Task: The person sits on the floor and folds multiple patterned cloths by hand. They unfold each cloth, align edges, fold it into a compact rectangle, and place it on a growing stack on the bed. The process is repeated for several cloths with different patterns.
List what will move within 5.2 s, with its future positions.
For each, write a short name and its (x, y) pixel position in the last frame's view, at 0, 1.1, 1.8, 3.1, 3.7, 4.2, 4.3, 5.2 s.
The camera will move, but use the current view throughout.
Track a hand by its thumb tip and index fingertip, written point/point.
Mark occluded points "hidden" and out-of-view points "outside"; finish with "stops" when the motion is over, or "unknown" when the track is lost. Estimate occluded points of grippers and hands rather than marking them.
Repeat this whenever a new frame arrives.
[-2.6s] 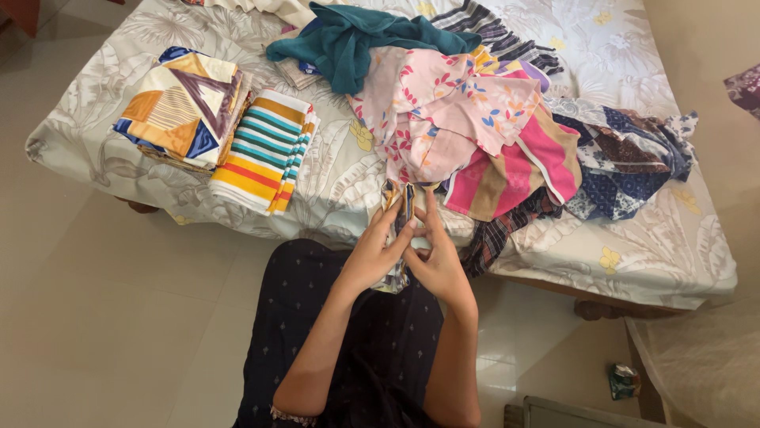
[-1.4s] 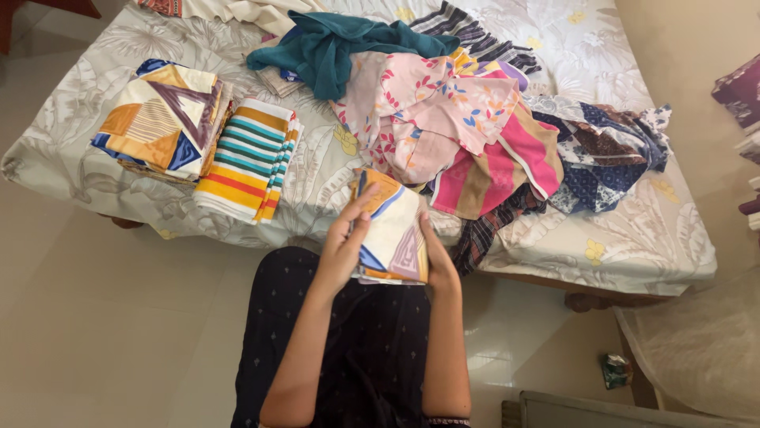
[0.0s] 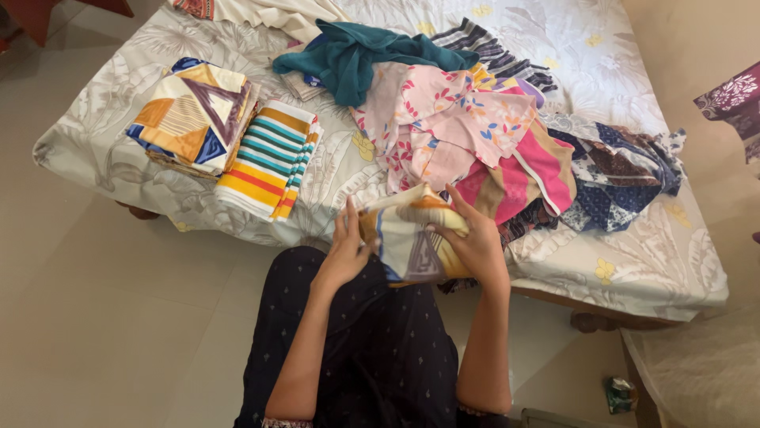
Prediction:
geometric-patterned orange and cream cloth: (416, 238) (409, 273) (420, 256) (341, 239) (263, 199) (234, 143) (229, 134) (194, 105)
left hand: (380, 241)/(349, 198) (401, 257)/(398, 213) (374, 280)/(377, 268) (314, 260)/(293, 236) (231, 233)/(231, 213) (222, 173)/(209, 160) (215, 164)/(202, 153) (184, 124)/(161, 123)
right hand: (430, 230)/(449, 185) (409, 261)/(410, 237) (433, 221)/(431, 205) (399, 222)/(387, 208) (312, 171)/(301, 164) (273, 121)/(264, 116) (263, 110)/(255, 107) (220, 109)/(231, 86)

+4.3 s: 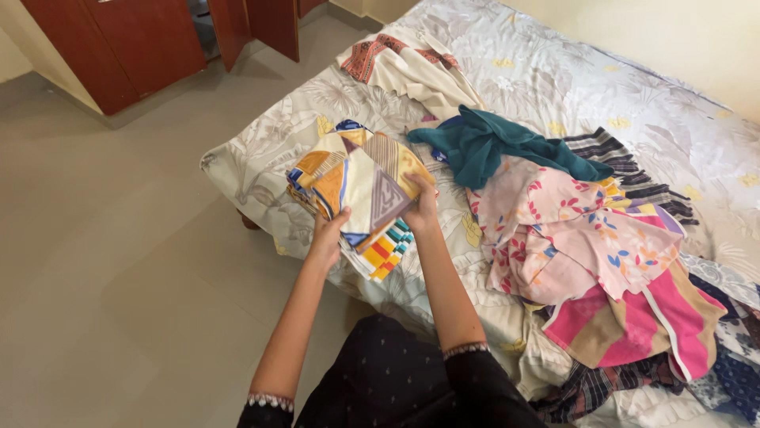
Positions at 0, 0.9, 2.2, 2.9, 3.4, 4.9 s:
geometric-patterned orange and cream cloth: (372, 189) (346, 154) stops
pink and beige striped towel: (635, 323) (635, 323) (635, 323) (635, 323) (635, 323) (651, 316)
left hand: (348, 211)/(338, 196) (333, 167)/(313, 161) (413, 259)/(394, 221) (485, 335)/(478, 295) (495, 349)/(492, 309) (498, 365)/(493, 326)
right hand: (409, 175)/(400, 169) (365, 160)/(380, 142) (447, 260)/(456, 247) (574, 353)/(583, 342) (575, 358)/(597, 340) (610, 349)/(611, 350)

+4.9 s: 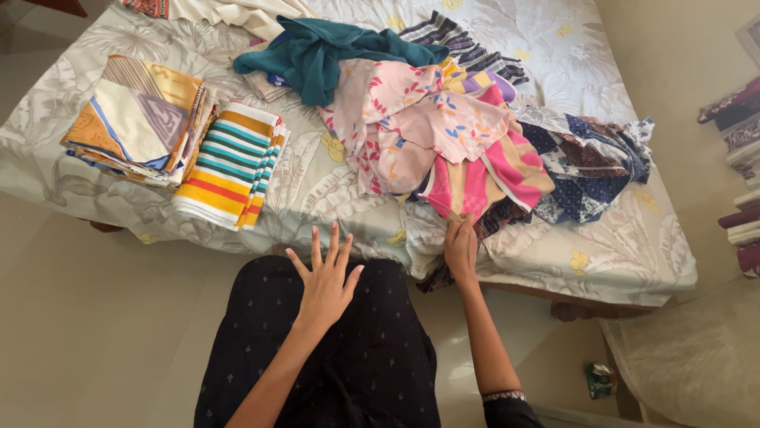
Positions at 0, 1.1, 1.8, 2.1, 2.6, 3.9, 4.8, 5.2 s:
pink and beige striped towel: (487, 181) (428, 234) (423, 220) (424, 227) (434, 231) (423, 248) (411, 231) (393, 232)
light pink leaf-print cloth: (413, 124) (402, 139) (382, 113) stops
left hand: (361, 268)/(348, 236) (367, 261)/(374, 259) (370, 270)/(380, 269) (370, 267)/(378, 268) (394, 303)/(383, 312) (350, 296)/(342, 256) (347, 224)/(360, 208) (266, 189)/(273, 180)
right hand: (456, 219)/(458, 219) (455, 210)/(450, 207) (406, 112)/(417, 89) (379, 166)/(375, 142) (437, 207)/(441, 191) (447, 268)/(443, 256) (462, 259)/(469, 243) (569, 261)/(583, 254)

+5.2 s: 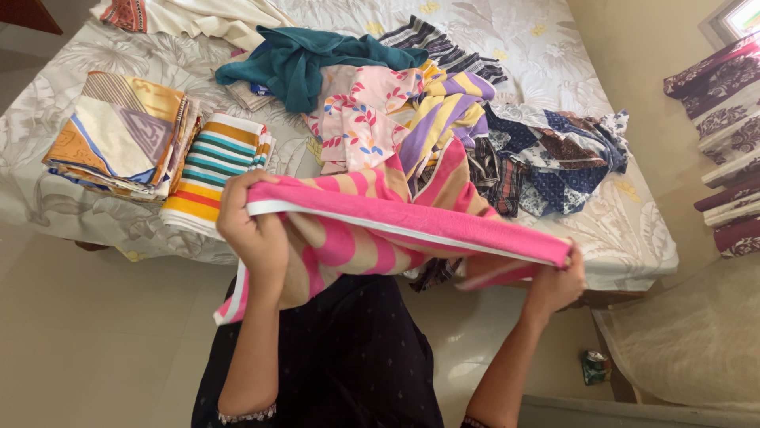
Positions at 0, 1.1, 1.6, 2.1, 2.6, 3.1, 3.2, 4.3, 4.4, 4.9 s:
pink and beige striped towel: (386, 226) (381, 247) (388, 240) (392, 251) (382, 277) (390, 254) (383, 252) (342, 233) (337, 221) (372, 223)
left hand: (261, 188)/(268, 180) (255, 163)/(248, 151) (290, 161)/(285, 161) (352, 187)/(350, 191) (397, 218)/(390, 209) (326, 258)/(308, 263) (295, 273)/(289, 264) (168, 201)/(196, 196) (194, 189)/(218, 182) (293, 208)/(285, 181)
right hand: (555, 246)/(567, 238) (538, 204)/(535, 198) (521, 160)/(529, 193) (467, 187)/(471, 185) (422, 210)/(415, 197) (481, 164)/(477, 152) (497, 155)/(493, 143) (508, 107)/(504, 97) (472, 101)/(471, 88) (462, 158)/(478, 157)

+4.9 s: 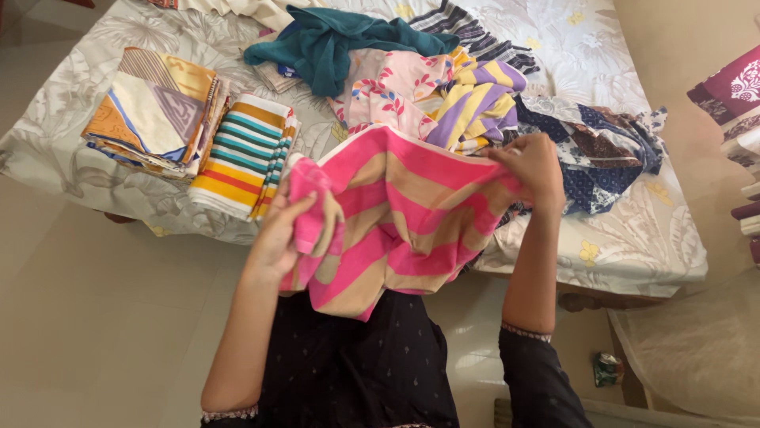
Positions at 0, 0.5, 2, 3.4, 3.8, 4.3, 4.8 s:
pink and beige striped towel: (392, 216) (406, 232) (403, 229) (409, 223) (386, 210) stops
left hand: (314, 197)/(307, 170) (379, 213)/(357, 169) (386, 213)/(352, 193) (404, 219)/(399, 225) (409, 224)/(411, 218) (401, 224)/(408, 220) (410, 226)/(413, 220)
right hand: (488, 154)/(505, 154) (476, 197)/(482, 176) (467, 226)/(463, 235) (472, 215)/(475, 207) (416, 235)/(418, 215) (411, 248)/(409, 224) (413, 252)/(410, 229)

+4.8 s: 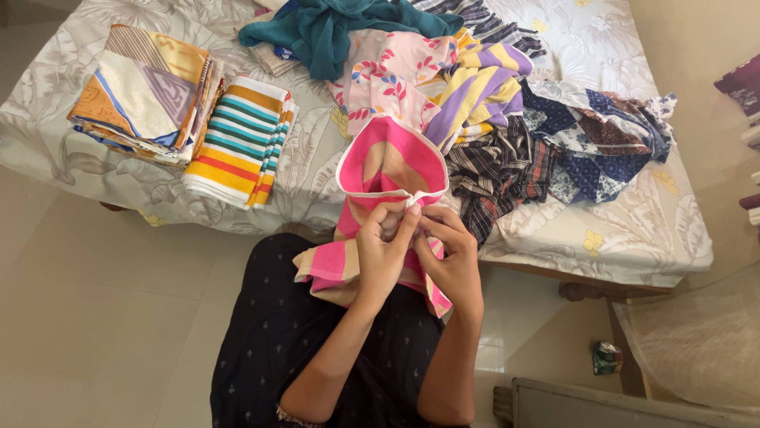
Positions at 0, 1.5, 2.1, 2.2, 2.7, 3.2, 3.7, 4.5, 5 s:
pink and beige striped towel: (389, 190) (390, 204) (389, 205) (386, 202) (387, 203) (424, 227) (474, 248) (469, 181) (480, 150)
left hand: (412, 211)/(414, 206) (432, 225)/(433, 214) (424, 223)/(429, 225) (423, 222)/(427, 221) (422, 217)/(430, 220) (433, 249)/(432, 222) (370, 273)/(381, 252) (281, 68)/(273, 50) unknown
right hand: (415, 238)/(412, 215) (440, 224)/(434, 216) (430, 237)/(434, 218) (430, 235)/(434, 217) (443, 222)/(437, 215) (508, 216)/(499, 219) (623, 190)/(619, 187) outside (743, 142)/(737, 138)

